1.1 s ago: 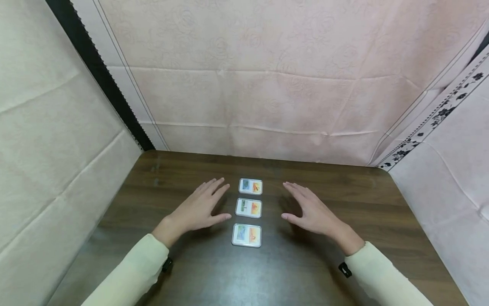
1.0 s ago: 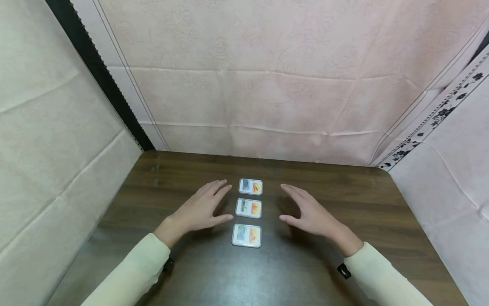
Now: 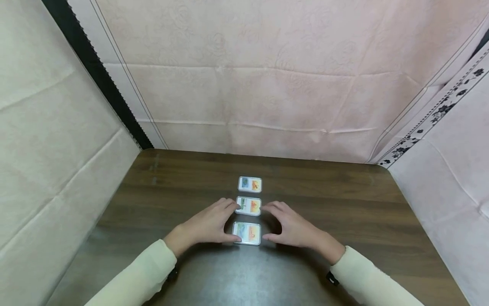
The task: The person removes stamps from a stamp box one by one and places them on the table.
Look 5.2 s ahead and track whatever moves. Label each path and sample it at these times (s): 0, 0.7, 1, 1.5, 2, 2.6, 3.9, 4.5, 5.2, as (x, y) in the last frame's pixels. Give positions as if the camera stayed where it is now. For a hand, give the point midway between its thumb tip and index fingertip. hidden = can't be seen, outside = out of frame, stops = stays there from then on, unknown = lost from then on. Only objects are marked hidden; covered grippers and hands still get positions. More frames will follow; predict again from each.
right hand: (260, 223) (252, 232) stops

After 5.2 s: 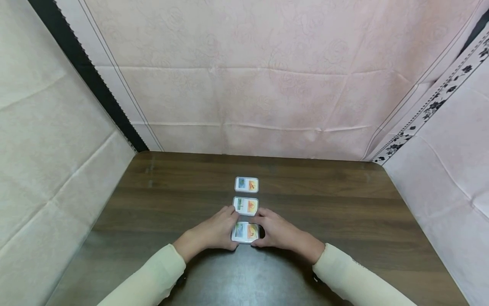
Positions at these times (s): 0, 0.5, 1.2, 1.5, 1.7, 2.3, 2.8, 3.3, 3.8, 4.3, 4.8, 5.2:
clear plastic box lid: (245, 232) (246, 232) (246, 232) (246, 231) (246, 231) (246, 231) (246, 230) (249, 229) (259, 228) (273, 226) (285, 225) (296, 224)
right hand: (248, 234) (248, 234) (249, 233) (249, 234) (249, 233) (249, 233) (249, 232) (252, 231) (262, 229) (276, 229) (289, 228) (299, 227)

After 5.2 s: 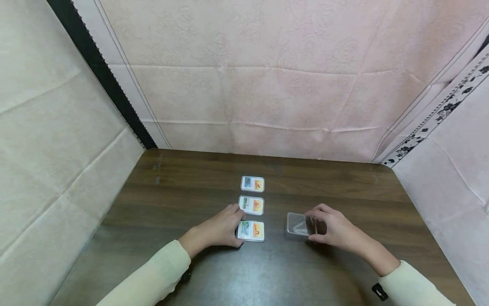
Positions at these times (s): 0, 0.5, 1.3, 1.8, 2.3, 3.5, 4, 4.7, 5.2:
clear plastic box lid: (302, 224) (313, 226) (328, 231) stops
right hand: (305, 227) (316, 228) (332, 233) (334, 235) (334, 235) (330, 233) (322, 226) (302, 218) (285, 215)

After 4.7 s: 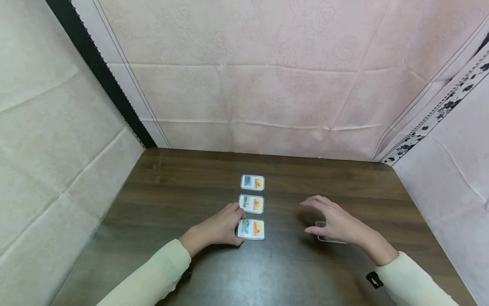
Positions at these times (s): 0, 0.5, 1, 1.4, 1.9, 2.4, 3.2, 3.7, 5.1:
right hand: (302, 217) (285, 214) (269, 221) (264, 223) (259, 226) (258, 228) (256, 228) (257, 228) (256, 223)

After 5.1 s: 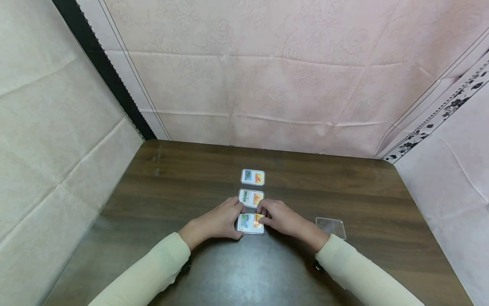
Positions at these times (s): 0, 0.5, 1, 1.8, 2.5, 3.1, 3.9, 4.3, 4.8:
orange postage stamp: (258, 222) (258, 222) (261, 222) (282, 219) (299, 223) (306, 226) stops
right hand: (256, 218) (257, 218) (261, 216) (282, 214) (298, 218) (305, 221) (304, 222) (304, 221) (304, 218)

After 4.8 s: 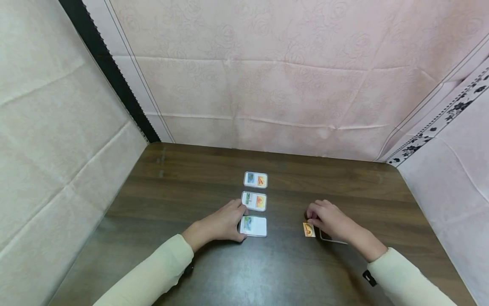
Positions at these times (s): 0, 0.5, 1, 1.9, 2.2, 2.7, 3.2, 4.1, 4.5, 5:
right hand: (307, 220) (301, 216) (285, 216) (258, 220) (254, 222) (250, 225) (249, 225) (249, 220) (247, 219) (250, 217)

